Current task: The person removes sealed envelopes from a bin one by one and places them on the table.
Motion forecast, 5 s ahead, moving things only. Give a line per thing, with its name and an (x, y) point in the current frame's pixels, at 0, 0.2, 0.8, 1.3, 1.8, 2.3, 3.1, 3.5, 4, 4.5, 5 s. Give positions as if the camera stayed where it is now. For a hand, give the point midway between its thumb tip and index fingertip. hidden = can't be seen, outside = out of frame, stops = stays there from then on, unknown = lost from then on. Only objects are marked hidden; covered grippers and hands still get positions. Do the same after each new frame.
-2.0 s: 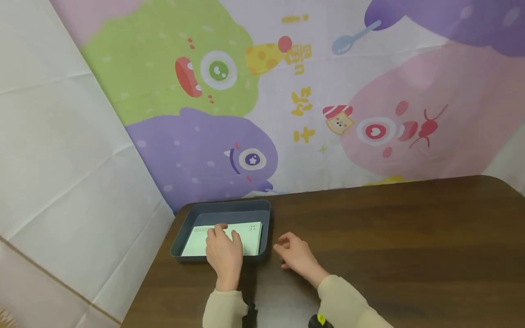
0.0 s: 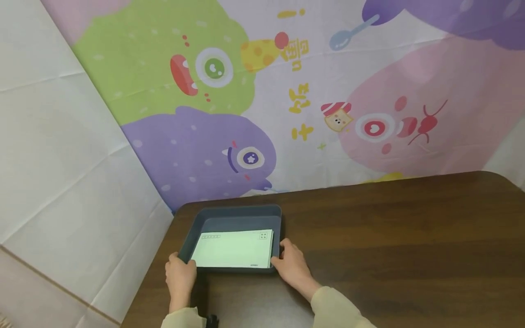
dark gray plastic bin: (233, 239) (235, 242) (243, 250) (249, 259) (261, 268) (271, 276) (275, 281) stops
light green envelope: (234, 249) (235, 252) (243, 261) (249, 271) (261, 281) (271, 290) (275, 296) (276, 297) (277, 293) (277, 285) (272, 281)
left hand: (183, 254) (185, 255) (192, 259) (196, 265) (208, 271) (218, 276) (218, 281) (216, 282) (219, 284) (218, 283) (222, 276)
right hand: (274, 248) (276, 250) (287, 260) (298, 268) (313, 279) (326, 289) (306, 280) (308, 284) (309, 272) (315, 253) (309, 258)

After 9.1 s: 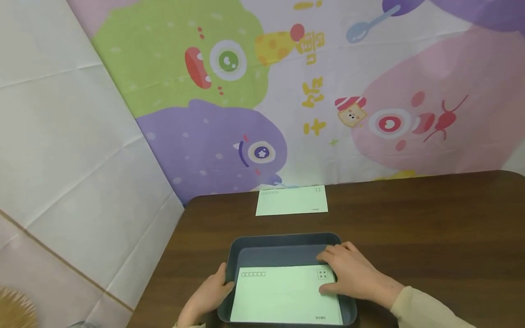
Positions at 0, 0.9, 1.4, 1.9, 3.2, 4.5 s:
light green envelope: (286, 294) (288, 296) (287, 291) (282, 282) (290, 220) (292, 221)
right hand: (312, 270) (321, 283) (321, 267) (320, 259) (321, 208) (320, 208)

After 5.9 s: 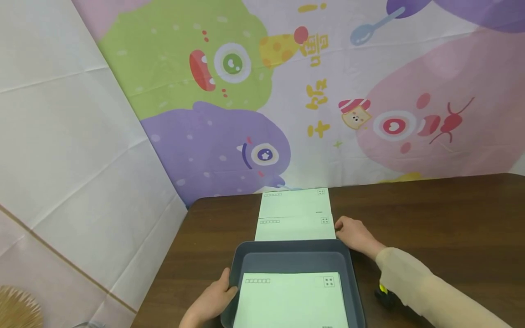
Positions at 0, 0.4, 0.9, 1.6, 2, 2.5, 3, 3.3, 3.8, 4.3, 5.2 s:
light green envelope: (291, 302) (291, 302) (291, 302) (292, 301) (290, 301) (291, 297) (290, 292) (290, 290) (290, 288) (288, 286) (293, 278)
right hand: (331, 227) (326, 226) (319, 266) (321, 280) (322, 281) (323, 278) (322, 270) (323, 266) (322, 262) (325, 254) (330, 251)

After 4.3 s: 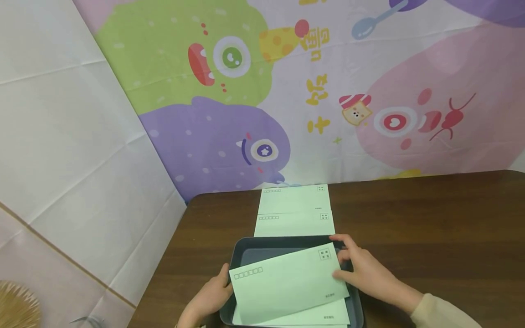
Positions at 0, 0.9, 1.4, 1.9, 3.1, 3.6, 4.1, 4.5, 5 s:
light green envelope: (288, 282) (293, 275) (303, 261) (322, 241) (360, 200) (368, 200) (370, 197) stops
right hand: (324, 250) (329, 247) (339, 236) (357, 224) (395, 206) (404, 206) unknown

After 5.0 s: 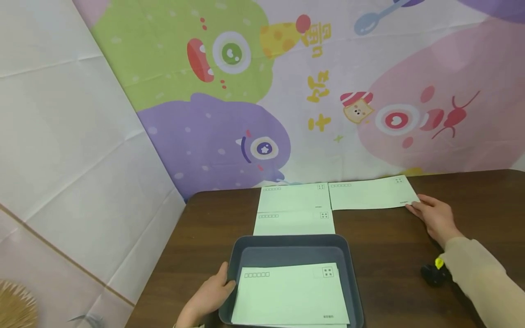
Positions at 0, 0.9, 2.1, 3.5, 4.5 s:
right hand: (403, 197) (404, 195) (331, 253) (319, 284) (326, 276)

